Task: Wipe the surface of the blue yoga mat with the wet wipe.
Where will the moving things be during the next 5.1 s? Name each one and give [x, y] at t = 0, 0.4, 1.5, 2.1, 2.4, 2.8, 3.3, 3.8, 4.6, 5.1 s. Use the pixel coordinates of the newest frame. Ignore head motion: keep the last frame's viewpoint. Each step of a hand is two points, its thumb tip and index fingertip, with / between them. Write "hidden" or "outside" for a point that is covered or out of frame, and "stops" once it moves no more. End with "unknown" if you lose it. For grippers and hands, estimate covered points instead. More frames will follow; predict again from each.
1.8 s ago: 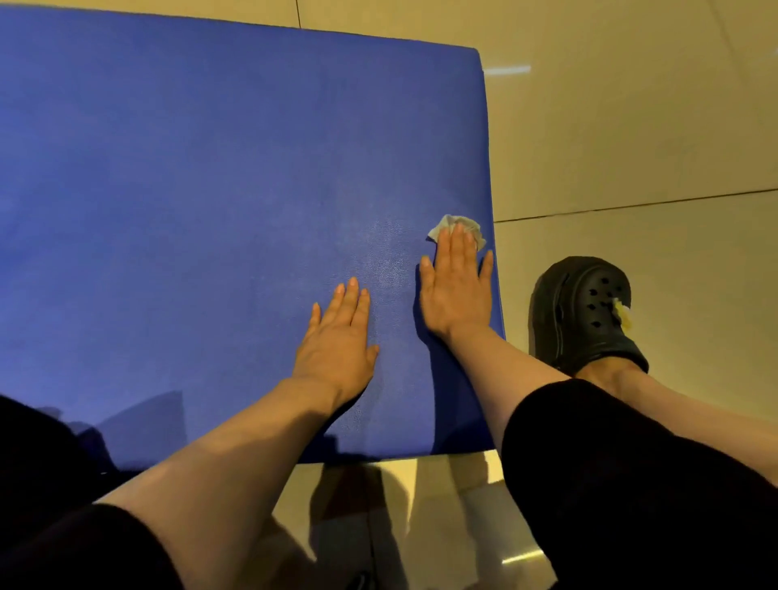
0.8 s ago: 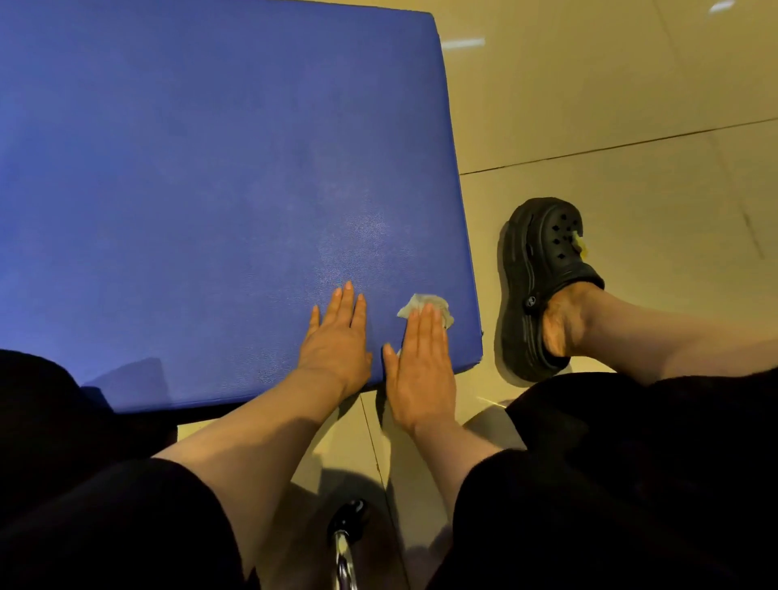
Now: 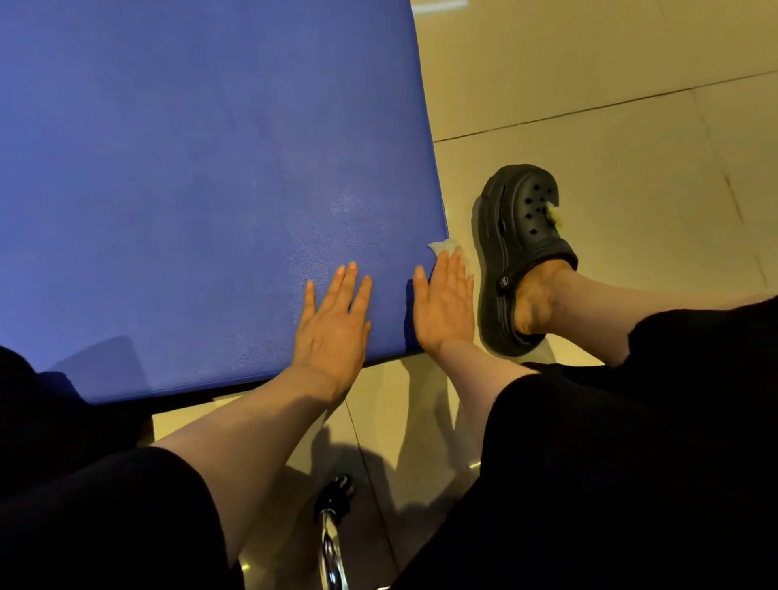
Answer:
crumpled white wet wipe: [446, 252] [440, 210] [425, 199] [413, 87] [411, 46] outside outside [304, 166] [313, 264] outside
blue yoga mat: [207, 182] [207, 182] [207, 182] [207, 182] [207, 182] [207, 182] [207, 182] [207, 182] [52, 194] outside
left hand: [367, 313]/[363, 266] [389, 306]/[382, 247] [384, 289]/[375, 258] [330, 69]/[315, 26] [331, 72]/[313, 33] [327, 66]/[311, 31] [329, 65]/[313, 34] [289, 215]/[275, 174] [265, 316]/[283, 256] outside
right hand: [421, 271]/[451, 250] [418, 235]/[442, 207] [395, 230]/[417, 199] [387, 106]/[411, 84] [383, 69]/[405, 46] outside [319, 4]/outside [293, 214]/[297, 179] [336, 333]/[302, 269] outside

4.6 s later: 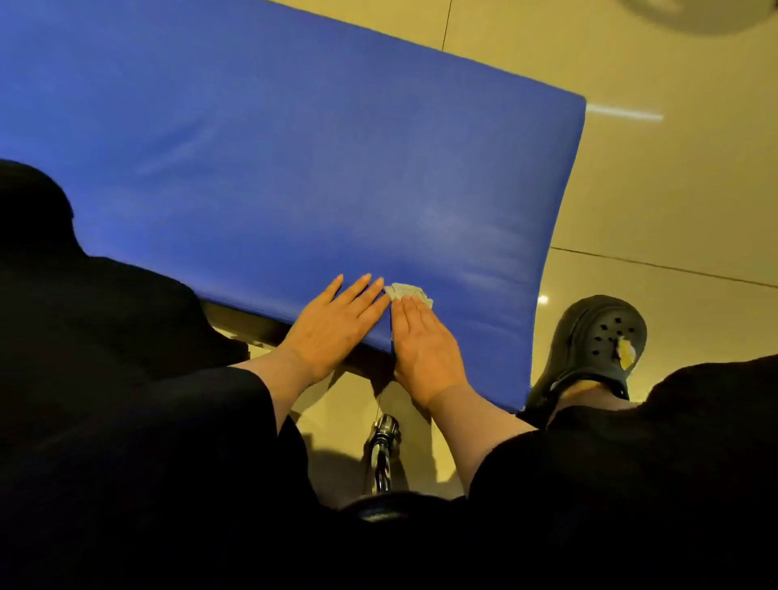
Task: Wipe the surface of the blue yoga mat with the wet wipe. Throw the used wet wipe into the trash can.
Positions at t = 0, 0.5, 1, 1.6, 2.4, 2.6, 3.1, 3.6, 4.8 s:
crumpled white wet wipe: [410, 296] [429, 15] outside [721, 102] outside outside hidden hidden hidden
blue yoga mat: [267, 170] [135, 34] [374, 22] [292, 110] stops
left hand: [357, 318]/[391, 281] [290, 140]/[356, 41] [717, 97]/outside [683, 110]/[700, 56] [430, 16]/outside outside unknown
right hand: [400, 356]/[400, 296] [423, 74]/[404, 24] outside [705, 127]/[737, 75] outside outside unknown

